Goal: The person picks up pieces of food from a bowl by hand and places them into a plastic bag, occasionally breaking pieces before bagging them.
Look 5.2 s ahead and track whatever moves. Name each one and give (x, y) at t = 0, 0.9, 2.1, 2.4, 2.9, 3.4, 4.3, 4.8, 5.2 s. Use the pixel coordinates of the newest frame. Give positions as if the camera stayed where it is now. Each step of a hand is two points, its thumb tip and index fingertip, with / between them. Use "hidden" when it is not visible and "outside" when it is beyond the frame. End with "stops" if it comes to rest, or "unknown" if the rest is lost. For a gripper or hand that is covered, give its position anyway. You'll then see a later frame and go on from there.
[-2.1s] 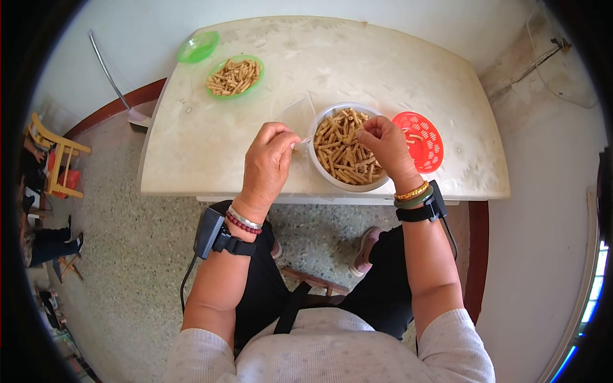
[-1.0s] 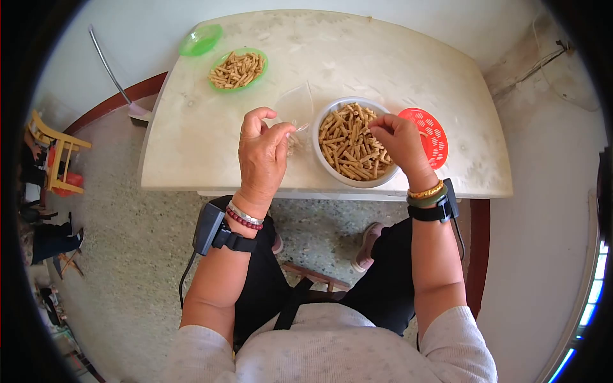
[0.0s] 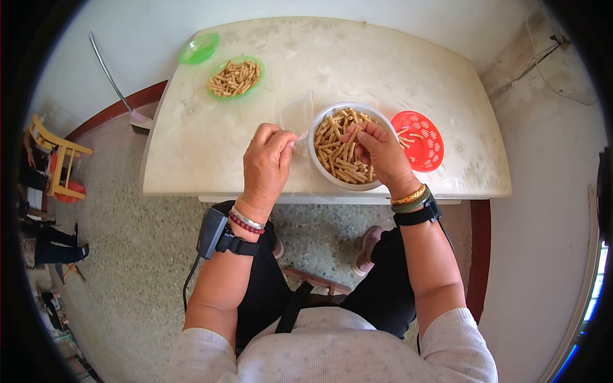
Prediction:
tan food stick: hidden hidden hidden hidden hidden hidden hidden (344, 130) (303, 128)
right hand: (356, 132)/(347, 133) (351, 123)/(337, 122) (335, 133)/(336, 132) (345, 145)/(344, 141) (334, 151)/(335, 152) (326, 151)/(324, 147) (348, 150)/(344, 143) (344, 132)/(340, 132) (314, 116)/(308, 116)

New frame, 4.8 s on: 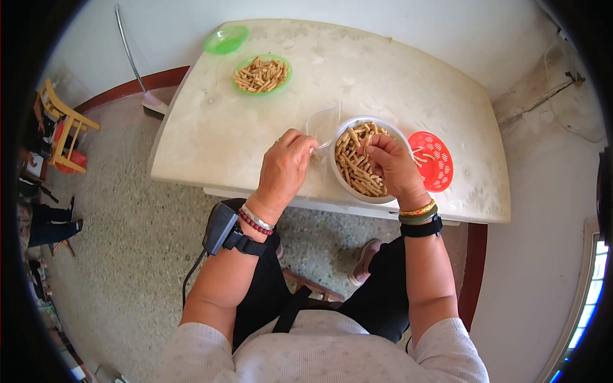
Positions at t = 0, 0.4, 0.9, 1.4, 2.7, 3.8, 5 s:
tan food stick: (367, 144) (330, 136) hidden hidden hidden hidden hidden
right hand: (367, 146)/(363, 145) (343, 126)/(336, 125) (369, 147)/(368, 144) (367, 141)/(362, 135) (360, 158)/(362, 160) (352, 127)/(354, 116) (366, 155)/(365, 154)

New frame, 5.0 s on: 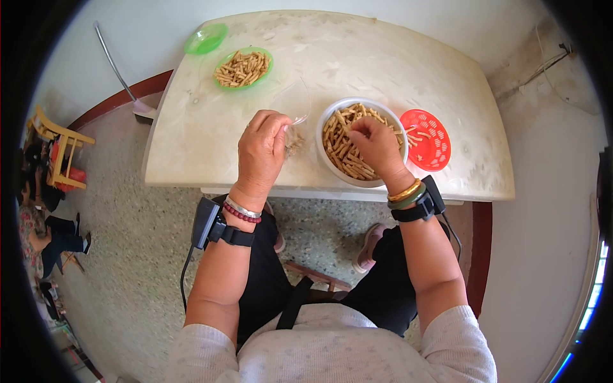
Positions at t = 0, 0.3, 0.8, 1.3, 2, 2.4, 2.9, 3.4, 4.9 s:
clear plastic zip bag: (295, 120) (300, 115) (300, 113) (303, 115) (304, 113) (302, 112) (300, 111) (303, 111) (309, 113)
tan food stick: (343, 124) (355, 127) (340, 118) hidden hidden hidden hidden hidden hidden
left hand: (285, 128)/(289, 123) (291, 130)/(295, 126) (295, 132)/(298, 129) (295, 133)/(298, 129) (295, 131)/(299, 128) (292, 129)/(297, 127) (292, 131)/(296, 127) (295, 132)/(299, 128) (302, 139)/(308, 136)
right hand: (352, 135)/(352, 134) (357, 121)/(351, 123) (345, 124)/(345, 119) (365, 123)/(366, 116) (358, 133)/(372, 120) (378, 129)/(376, 125) (374, 130)/(373, 128) (372, 131)/(375, 130) (348, 101)/(343, 100)

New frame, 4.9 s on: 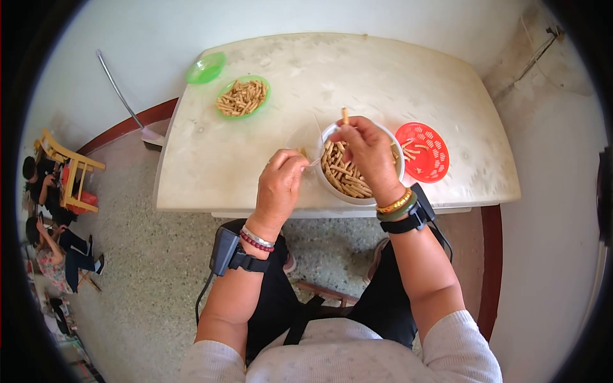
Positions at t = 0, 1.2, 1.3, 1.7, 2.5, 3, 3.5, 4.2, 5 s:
clear plastic zip bag: (306, 142) (299, 143) (301, 142) (299, 141) (295, 139) (303, 143) (290, 147) (295, 142) (314, 139)
tan food stick: hidden hidden hidden hidden (347, 146) (325, 139) hidden hidden hidden
left hand: (302, 167)/(306, 163) (292, 162)/(296, 159) (294, 163)/(298, 158) (293, 164)/(297, 160) (287, 162)/(290, 157) (297, 165)/(301, 161) (278, 156)/(280, 152) (288, 160)/(292, 157) (306, 168)/(316, 153)
right hand: (340, 127)/(336, 127) (347, 144)/(345, 147) (346, 139)/(342, 140) (340, 130)/(335, 119) (350, 140)/(339, 145) (331, 137)/(327, 134) (346, 146)/(345, 143) (343, 160)/(344, 161) (370, 139)/(364, 135)

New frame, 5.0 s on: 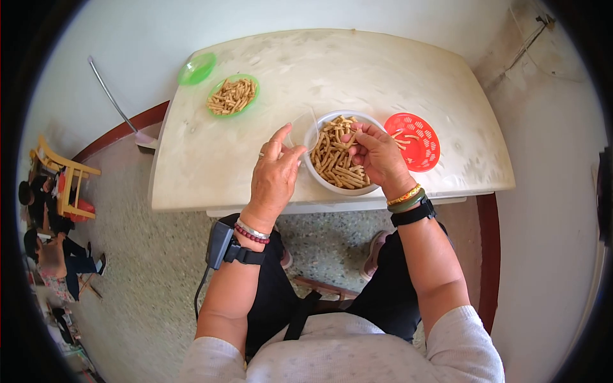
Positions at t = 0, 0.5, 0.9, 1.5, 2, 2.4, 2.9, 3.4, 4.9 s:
clear plastic zip bag: (302, 133) (297, 141) (297, 141) (297, 141) (297, 132) (301, 122) (310, 120) (311, 127) (318, 130)
tan food stick: (352, 138) (364, 138) (348, 149) (338, 149) (311, 141) (307, 133) (308, 122) hidden hidden
left hand: (294, 162)/(304, 146) (331, 174)/(338, 168) (339, 150)/(344, 147) (325, 153)/(326, 149) (298, 145)/(296, 139) (296, 134)/(294, 132) (299, 127)/(300, 120) (337, 152)/(340, 143) (310, 129)/(314, 116)
right hand: (357, 131)/(351, 127) (365, 140)/(359, 138) (356, 150)/(351, 140) (350, 135)/(344, 133) (305, 128)/(311, 133) (312, 118)/(312, 121) (369, 122)/(364, 122) (374, 138)/(374, 135) (360, 134)/(361, 131)

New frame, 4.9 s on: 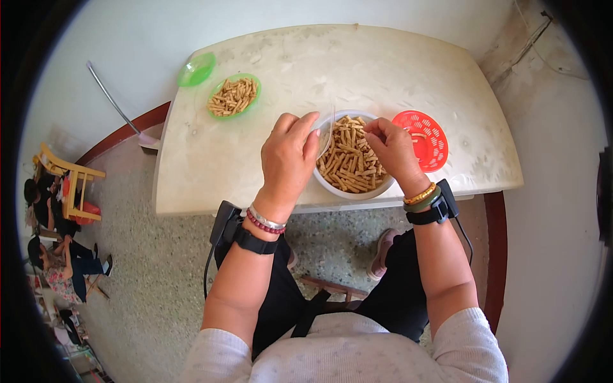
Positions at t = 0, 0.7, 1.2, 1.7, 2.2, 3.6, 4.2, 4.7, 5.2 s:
tan food stick: hidden (349, 145) (334, 145) (339, 148) hidden hidden hidden hidden hidden
tan food stick: hidden hidden hidden hidden hidden hidden (332, 147) (354, 137) (353, 144)
left hand: (312, 132)/(316, 117) (323, 148)/(329, 142) (320, 144)/(323, 140) (328, 148)/(330, 143) (318, 141)/(305, 130) (299, 133)/(297, 124) (291, 135)/(290, 127) (305, 140)/(296, 127) (301, 137)/(297, 128)
right hand: (365, 135)/(366, 131) (349, 142)/(348, 146) (341, 153)/(336, 135) (347, 147)/(342, 142) (356, 133)/(355, 126) (345, 148)/(346, 146) (340, 153)/(335, 145) (360, 138)/(357, 131) (365, 131)/(359, 129)

